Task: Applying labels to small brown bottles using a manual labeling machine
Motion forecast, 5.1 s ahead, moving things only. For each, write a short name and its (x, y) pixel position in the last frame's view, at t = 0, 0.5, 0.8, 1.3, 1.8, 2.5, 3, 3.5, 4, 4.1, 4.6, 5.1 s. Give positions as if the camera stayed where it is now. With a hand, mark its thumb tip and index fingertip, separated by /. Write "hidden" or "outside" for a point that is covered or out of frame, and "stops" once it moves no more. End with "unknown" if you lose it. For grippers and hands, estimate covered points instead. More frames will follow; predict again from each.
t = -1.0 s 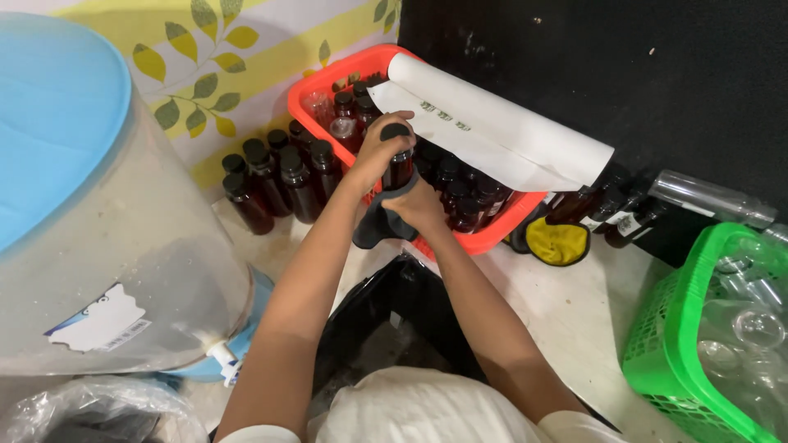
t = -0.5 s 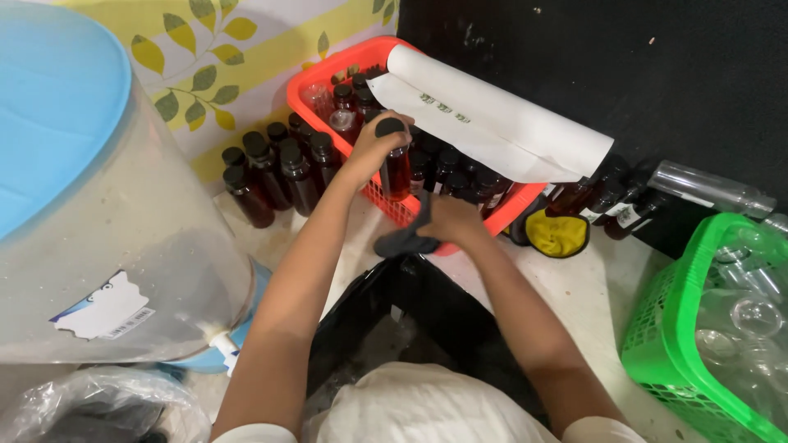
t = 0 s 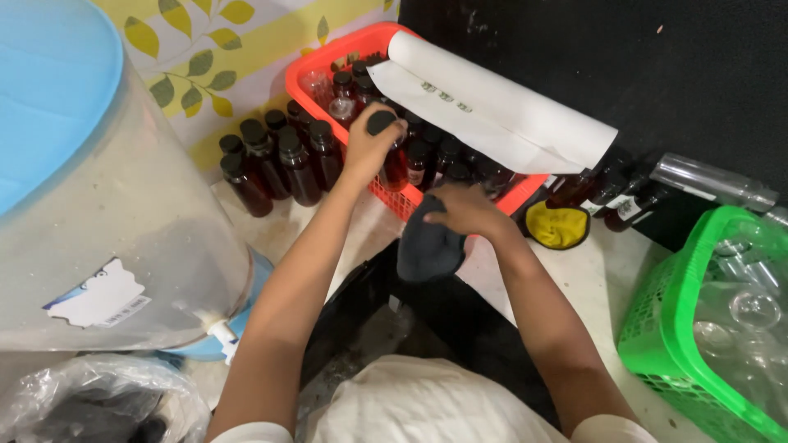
small brown bottle with black cap: (389, 151) (357, 203) (351, 218) stops
white roll of label stickers: (495, 106) (495, 106) (495, 106) (498, 104) (472, 149) (483, 155) (477, 152) (474, 150) (477, 153) stops
left hand: (404, 122)/(399, 116) (373, 178)/(359, 177) (366, 196)/(351, 192) (369, 199)/(350, 191) (428, 156)/(420, 159) (426, 182)/(413, 157) (424, 177)/(400, 147) (422, 178)/(400, 148) (422, 181)/(401, 151) (421, 180)/(400, 151) (421, 177)/(400, 146) (421, 144)/(422, 154)
right hand: (426, 218)/(431, 195) (420, 208)/(435, 196) (475, 170)/(469, 155) (509, 168)/(500, 153) (458, 218)/(442, 194) (467, 148)/(448, 133) (435, 153)/(413, 126) (435, 152)/(412, 125) (437, 154)/(415, 127) (438, 158)/(415, 131) (436, 157)/(412, 124) (439, 156)/(420, 117)

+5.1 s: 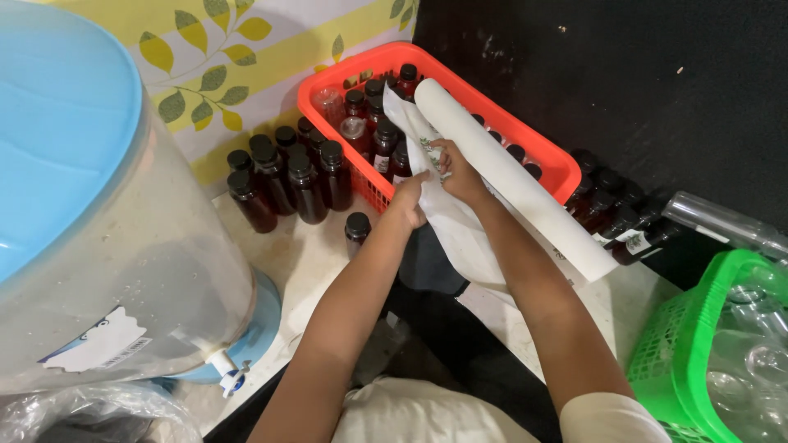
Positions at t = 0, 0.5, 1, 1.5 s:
left hand: (431, 171)/(432, 180) (413, 170)/(410, 180) (409, 167)/(416, 178) (410, 164)/(408, 176)
right hand: (449, 183)/(432, 144) (447, 184)/(429, 145) (447, 184)/(423, 148) (444, 179)/(435, 162)

